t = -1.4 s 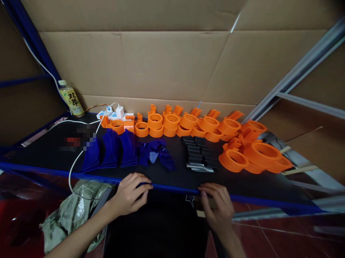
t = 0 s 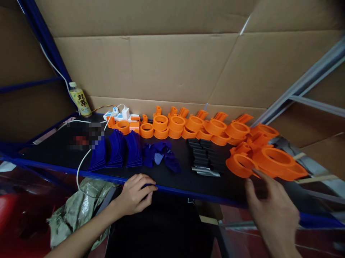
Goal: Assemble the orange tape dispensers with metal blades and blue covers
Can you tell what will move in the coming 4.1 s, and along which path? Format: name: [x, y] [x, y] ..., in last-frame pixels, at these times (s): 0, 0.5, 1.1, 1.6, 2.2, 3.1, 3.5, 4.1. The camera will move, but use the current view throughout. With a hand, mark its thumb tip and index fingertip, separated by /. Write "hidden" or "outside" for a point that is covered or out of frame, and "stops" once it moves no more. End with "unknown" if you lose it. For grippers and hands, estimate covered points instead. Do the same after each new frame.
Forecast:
orange tape dispenser body: [242, 163] [238, 163] [185, 193] [161, 211] [158, 211] [164, 224] [164, 219] [164, 219]
serrated metal blade: hidden hidden hidden [197, 170] [199, 169] [174, 181] [173, 176] [173, 176]
left hand: [150, 191]/[156, 189] [150, 191]/[157, 189] [167, 190]/[170, 164] [166, 180]/[172, 178] [167, 181]/[170, 178] [176, 199]/[176, 188] [169, 187]/[170, 183] [170, 188]/[171, 183]
right hand: [247, 177]/[252, 168] [236, 169]/[240, 166] [207, 219]/[199, 215] [203, 171]/[201, 170] [206, 167]/[206, 168] [178, 184]/[176, 184] [203, 164]/[201, 157] [203, 162]/[200, 156]

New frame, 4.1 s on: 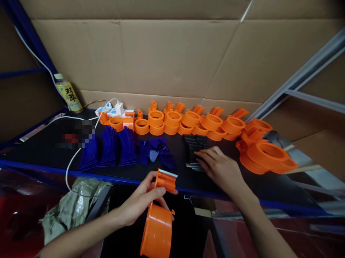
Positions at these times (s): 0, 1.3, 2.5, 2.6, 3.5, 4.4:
orange tape dispenser body: [159, 219] [148, 217] [147, 215] [147, 218] [146, 211] [146, 218]
serrated metal blade: [168, 173] [153, 167] [147, 164] [149, 166] [144, 162] [148, 166]
black plastic insert: hidden [155, 173] [150, 169] [151, 172] [147, 167] [150, 171]
small blue side cap: hidden hidden [162, 163] [164, 172] [159, 170] [159, 175]
left hand: [165, 186]/[167, 180] [153, 168]/[158, 176] [146, 167]/[154, 170] [147, 168]/[153, 173] [143, 165]/[152, 166] [148, 169]/[149, 172]
right hand: [199, 158]/[196, 152] [173, 150]/[164, 143] [167, 170]/[161, 165] [164, 173]/[157, 164] [159, 175]/[159, 149] [158, 181]/[154, 161]

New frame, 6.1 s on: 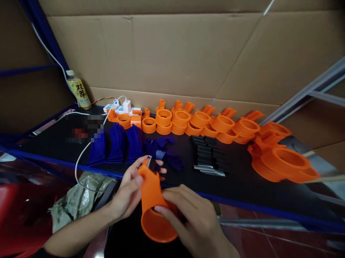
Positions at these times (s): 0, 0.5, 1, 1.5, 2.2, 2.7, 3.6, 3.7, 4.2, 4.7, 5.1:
orange tape dispenser body: [156, 208] [138, 209] [147, 209] [162, 194] [167, 192] [168, 193] [164, 202] [165, 203] [159, 198] [162, 202] [172, 205]
serrated metal blade: [148, 161] [134, 160] [142, 162] hidden hidden hidden [140, 168] [143, 177] [146, 189] [151, 194] [142, 169]
small blue side cap: [148, 176] [122, 174] [134, 176] [137, 168] [143, 173] [144, 174] [144, 183] [149, 195] [149, 212] [154, 216] [147, 184]
curved blue cover: [135, 143] [135, 143] [133, 133] [164, 169] [167, 171] [172, 170] [170, 189] [173, 194] [174, 207] [178, 211] [173, 185]
left hand: [142, 169]/[152, 156] [117, 167]/[150, 164] [136, 165]/[161, 177] [140, 163]/[147, 152] [152, 175]/[145, 162] [151, 178]/[146, 166] [151, 184]/[149, 165] [157, 198]/[153, 170] [159, 226]/[160, 176] [164, 229]/[168, 181] [157, 185]/[154, 166]
right hand: [162, 203]/[160, 202] [149, 132]/[154, 143] [140, 125]/[142, 126] [181, 180]/[173, 176] [183, 183]/[176, 177] [188, 180]/[182, 178] [173, 195]/[168, 177] [173, 186]/[167, 175] [172, 190]/[174, 184] [176, 192]/[177, 189] [174, 236]/[186, 202]

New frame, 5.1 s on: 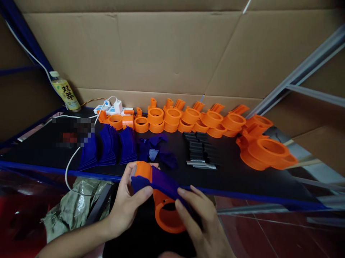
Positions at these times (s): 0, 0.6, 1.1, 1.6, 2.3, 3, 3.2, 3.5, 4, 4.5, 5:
orange tape dispenser body: [166, 203] [248, 154] [233, 153] stops
orange tape dispenser body: [268, 148] [268, 148] [268, 148] [269, 148] [283, 143] [155, 215] [154, 214] [154, 214] [148, 213] [150, 219] [151, 217]
orange tape dispenser body: [254, 161] [254, 161] [254, 161] [254, 161] [254, 161] [268, 158] [266, 159] [263, 161] [260, 160] [258, 162] [258, 162]
serrated metal blade: [134, 170] hidden hidden hidden hidden hidden hidden hidden hidden hidden [192, 164]
curved blue cover: [165, 183] [244, 134] [230, 137] stops
left hand: [149, 185]/[147, 166] [170, 197]/[179, 186] [172, 210]/[184, 206] [174, 212]/[185, 208] [173, 208]/[186, 207] [157, 175]/[162, 183] [160, 176]/[166, 184] [160, 177]/[167, 186] [148, 166]/[169, 184] [152, 170]/[163, 176] [157, 171]/[163, 175]
right hand: [168, 233]/[177, 199] [239, 157]/[253, 145] [226, 157]/[234, 147] [253, 142]/[285, 133] [312, 142]/[313, 135] [281, 144]/[289, 146] unknown

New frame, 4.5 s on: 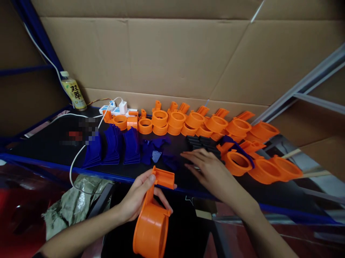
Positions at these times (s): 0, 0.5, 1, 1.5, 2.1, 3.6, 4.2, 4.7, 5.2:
orange tape dispenser body: [153, 219] [154, 218] [162, 214] [162, 223] [160, 221] [148, 218] [151, 215] [149, 216] [148, 220]
serrated metal blade: hidden [195, 167] [194, 166] [168, 178] [167, 173] [156, 168] [155, 167] [151, 164] [154, 167]
small blue side cap: hidden hidden hidden hidden hidden hidden [172, 169] [167, 174] [170, 179]
left hand: [155, 171]/[166, 178] [160, 173]/[165, 177] [165, 175]/[166, 172] [172, 187]/[174, 181] [167, 179]/[172, 178] [156, 171]/[154, 174] [155, 167]/[160, 167] [151, 165]/[154, 168] [151, 167]/[163, 171]
right hand: [187, 163]/[180, 156] [203, 169]/[198, 170] [200, 166]/[199, 168] [174, 178]/[172, 179] [199, 153]/[195, 149] [179, 165]/[172, 159] [177, 170]/[177, 171] [171, 179]/[169, 171] [169, 185]/[166, 162]

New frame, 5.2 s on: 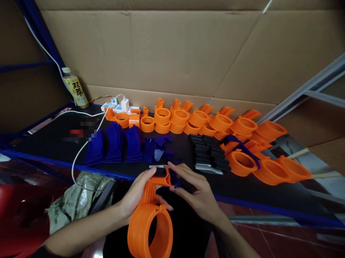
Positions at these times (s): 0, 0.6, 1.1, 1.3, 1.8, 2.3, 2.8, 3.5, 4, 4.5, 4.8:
orange tape dispenser body: [150, 219] [152, 221] [152, 223] [152, 225] [163, 217] [162, 210] [149, 213] [172, 193] [175, 195] stops
serrated metal blade: [157, 166] [159, 170] [159, 170] [160, 172] [166, 177] [164, 173] [161, 169] [151, 169] [144, 168] [145, 172] [144, 172]
black plastic insert: [160, 172] [158, 175] [158, 176] [158, 178] [169, 182] hidden hidden hidden hidden hidden hidden
small blue side cap: [174, 178] [170, 180] [170, 183] [169, 186] hidden hidden hidden [141, 171] [151, 178] [153, 183] [154, 182]
curved blue cover: [133, 143] [133, 143] [133, 143] [133, 143] [133, 143] [133, 143] [133, 143] [168, 163] [171, 173] [174, 174] [174, 175]
left hand: [154, 165]/[166, 170] [164, 181]/[160, 174] [163, 183]/[163, 176] [165, 185]/[164, 176] [163, 195]/[167, 167] [138, 170]/[160, 159] [144, 167]/[175, 192] [147, 171]/[148, 159] [160, 180]/[154, 166] [164, 186]/[156, 168] [165, 185]/[155, 168]
right hand: [172, 185]/[169, 161] [171, 186]/[169, 170] [171, 189]/[168, 172] [171, 189]/[168, 172] [191, 201]/[180, 186] [168, 193]/[166, 200] [135, 134]/[139, 130] [183, 169]/[172, 160] [183, 185]/[174, 177] [186, 187]/[178, 181] [187, 187]/[178, 180]

